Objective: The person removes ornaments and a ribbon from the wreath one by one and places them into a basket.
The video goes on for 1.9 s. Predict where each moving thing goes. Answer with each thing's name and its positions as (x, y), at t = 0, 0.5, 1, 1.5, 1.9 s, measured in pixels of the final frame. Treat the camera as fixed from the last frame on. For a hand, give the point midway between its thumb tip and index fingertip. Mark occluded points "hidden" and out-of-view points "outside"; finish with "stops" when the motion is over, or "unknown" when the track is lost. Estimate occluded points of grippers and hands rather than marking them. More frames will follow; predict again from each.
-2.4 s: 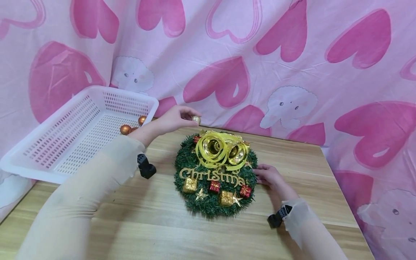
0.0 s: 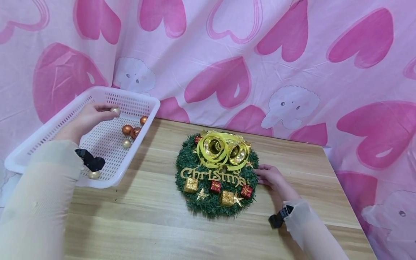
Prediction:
small gold ball ornament: (115, 112) (113, 123) (111, 129) (104, 149) hidden
left hand: (119, 110) (115, 121) (112, 128) (121, 117) (147, 107)

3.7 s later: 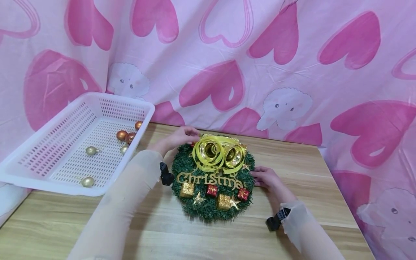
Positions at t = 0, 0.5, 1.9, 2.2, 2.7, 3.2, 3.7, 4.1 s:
yellow satin ribbon: (215, 153) (215, 153) (212, 151) (210, 151) (206, 148) (203, 145) (200, 142) (197, 133)
left hand: (200, 137) (202, 141) (200, 141) (199, 139) (196, 134) (198, 130) (198, 125) (194, 115)

